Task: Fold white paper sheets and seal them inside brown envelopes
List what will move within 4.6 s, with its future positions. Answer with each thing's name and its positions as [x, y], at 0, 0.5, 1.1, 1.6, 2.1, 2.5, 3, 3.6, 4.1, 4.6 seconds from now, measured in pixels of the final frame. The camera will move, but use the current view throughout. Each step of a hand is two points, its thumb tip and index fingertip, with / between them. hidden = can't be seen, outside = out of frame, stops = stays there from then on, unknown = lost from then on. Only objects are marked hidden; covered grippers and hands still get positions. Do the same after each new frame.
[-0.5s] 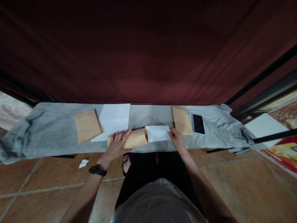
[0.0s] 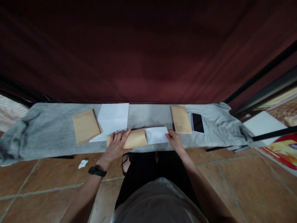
brown envelope: [128, 139] [135, 140] [137, 141] [138, 140] [147, 126] [148, 125] [150, 125] [150, 126] [150, 126] [152, 116]
left hand: [130, 147]/[130, 130] [136, 149]/[136, 131] [138, 149]/[139, 131] [138, 147]/[140, 130] [142, 140]/[139, 137] [155, 139]/[152, 137] [149, 136]/[146, 134] [147, 142]/[143, 132] [145, 136]/[142, 135] [146, 132]/[144, 131]
right hand: [166, 135]/[167, 137] [157, 137]/[155, 139] [154, 139]/[152, 141] [154, 139]/[155, 137] [160, 134]/[160, 136] [159, 136]/[159, 135] [158, 136]/[159, 138] [158, 139]/[157, 140] [159, 137]/[159, 139] [160, 133]/[160, 133]

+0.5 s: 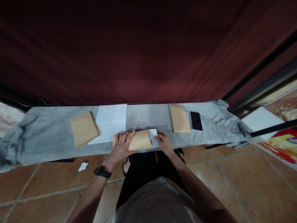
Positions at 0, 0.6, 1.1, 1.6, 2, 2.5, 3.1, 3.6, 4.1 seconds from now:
brown envelope: [133, 141] [136, 141] [136, 141] [145, 127] [147, 125] [149, 125] [148, 126] [148, 126] [150, 116]
left hand: [135, 149]/[134, 131] [137, 149]/[137, 132] [137, 148]/[138, 131] [140, 141]/[138, 137] [153, 139]/[151, 137] [148, 136]/[145, 134] [146, 142]/[142, 132] [143, 137]/[141, 135] [144, 132]/[143, 131]
right hand: [156, 136]/[154, 139] [153, 139]/[151, 141] [153, 139]/[153, 137] [158, 134]/[159, 136] [158, 135]/[157, 135] [157, 136]/[158, 138] [157, 139]/[156, 140] [158, 137]/[157, 139] [159, 132]/[158, 133]

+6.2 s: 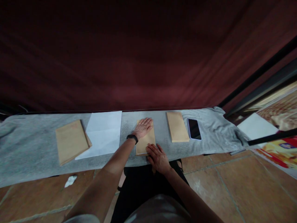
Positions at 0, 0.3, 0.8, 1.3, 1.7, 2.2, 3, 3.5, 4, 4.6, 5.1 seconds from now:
left hand: [151, 127]/[153, 121] [152, 132]/[155, 126] [151, 145]/[155, 137] [147, 159]/[151, 151] [147, 158]/[151, 153] [146, 158]/[151, 153] [146, 160]/[151, 153] [146, 160]/[148, 157] [145, 160]/[148, 157] [146, 158]/[149, 154] [145, 155]/[149, 152]
right hand: [149, 158]/[146, 149] [150, 158]/[146, 150] [151, 159]/[147, 152] [155, 154]/[149, 151] [149, 140]/[147, 132] [149, 133]/[149, 125] [139, 133]/[136, 127] [140, 148]/[135, 145] [144, 152]/[139, 148] [150, 146]/[146, 141] [153, 152]/[149, 151]

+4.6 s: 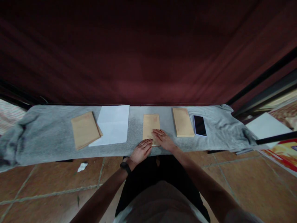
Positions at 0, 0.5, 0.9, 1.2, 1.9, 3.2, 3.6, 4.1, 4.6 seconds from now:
brown envelope: [151, 129] [152, 128] [151, 128] [152, 129] [152, 128] [152, 129] [152, 129] [151, 128] [143, 124]
left hand: [152, 149]/[154, 145] [151, 146]/[154, 144] [151, 145]/[153, 144] [150, 144]/[153, 143] [150, 152]/[154, 144] [152, 155]/[156, 144] [151, 153]/[149, 143] [148, 150]/[149, 143] [147, 137]/[148, 142]
right hand: [156, 138]/[151, 134] [158, 144]/[155, 143] [159, 143]/[157, 143] [159, 143]/[157, 143] [152, 155]/[150, 145] [155, 154]/[155, 144] [160, 153]/[159, 144] [161, 142]/[159, 140] [155, 141]/[152, 139]

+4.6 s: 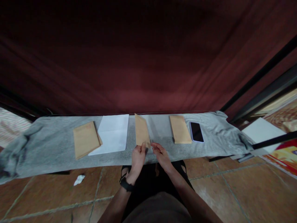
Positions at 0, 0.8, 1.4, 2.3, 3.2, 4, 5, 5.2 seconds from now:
brown envelope: [142, 131] [148, 136] stops
left hand: [146, 144]/[147, 149] [150, 147]/[153, 154] [156, 161]/[155, 151] [156, 161]/[157, 150] [156, 163]/[157, 151] [148, 162]/[150, 152] [156, 132]/[155, 125] [155, 139]/[156, 131]
right hand: [153, 148]/[150, 146] [156, 148]/[157, 147] [153, 151]/[149, 144] [149, 130]/[148, 123] [144, 138]/[140, 133] [151, 160]/[149, 149] [157, 163]/[153, 152] [157, 162]/[153, 152]

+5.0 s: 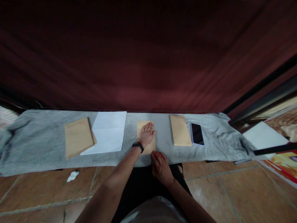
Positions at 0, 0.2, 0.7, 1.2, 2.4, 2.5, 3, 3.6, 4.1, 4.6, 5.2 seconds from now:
brown envelope: [146, 137] [146, 137] [146, 137] [146, 138] [146, 137] [146, 137] [146, 137] [146, 135] [146, 135] [150, 136] [152, 137]
left hand: [154, 132]/[154, 125] [153, 139]/[155, 131] [149, 165]/[151, 152] [145, 168]/[146, 153] [140, 167]/[140, 154] [140, 167]/[139, 154] [135, 158]/[142, 151] [136, 156]/[142, 154] [150, 151]/[150, 149] [151, 153]/[148, 152] [148, 151]/[145, 146]
right hand: [155, 166]/[151, 154] [155, 165]/[151, 154] [154, 166]/[150, 154] [157, 166]/[154, 154] [155, 164]/[154, 154] [155, 164]/[153, 154] [152, 157]/[151, 150] [152, 153]/[148, 147] [156, 149]/[155, 150] [160, 150]/[161, 152] [163, 150]/[163, 151]

